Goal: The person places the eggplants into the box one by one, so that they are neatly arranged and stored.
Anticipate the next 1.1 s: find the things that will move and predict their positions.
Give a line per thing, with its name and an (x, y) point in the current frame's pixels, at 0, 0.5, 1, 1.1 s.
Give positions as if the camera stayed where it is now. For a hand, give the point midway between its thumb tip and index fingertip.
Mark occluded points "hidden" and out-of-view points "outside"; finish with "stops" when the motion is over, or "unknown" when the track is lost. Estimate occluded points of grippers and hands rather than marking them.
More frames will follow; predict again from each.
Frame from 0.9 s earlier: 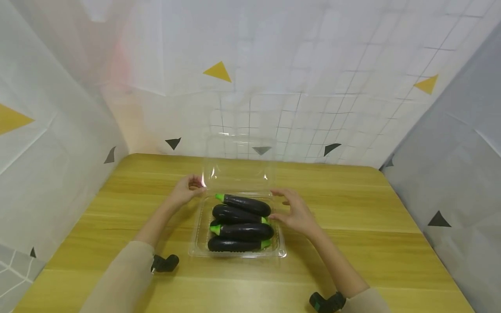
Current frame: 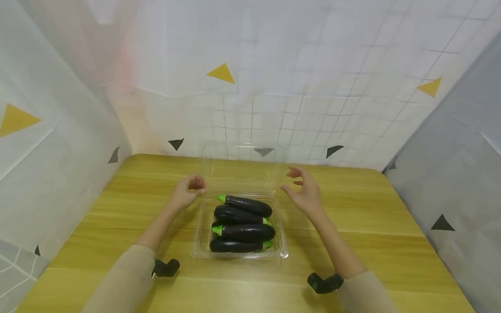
left hand: (210, 189) (211, 188) (208, 178) (207, 175)

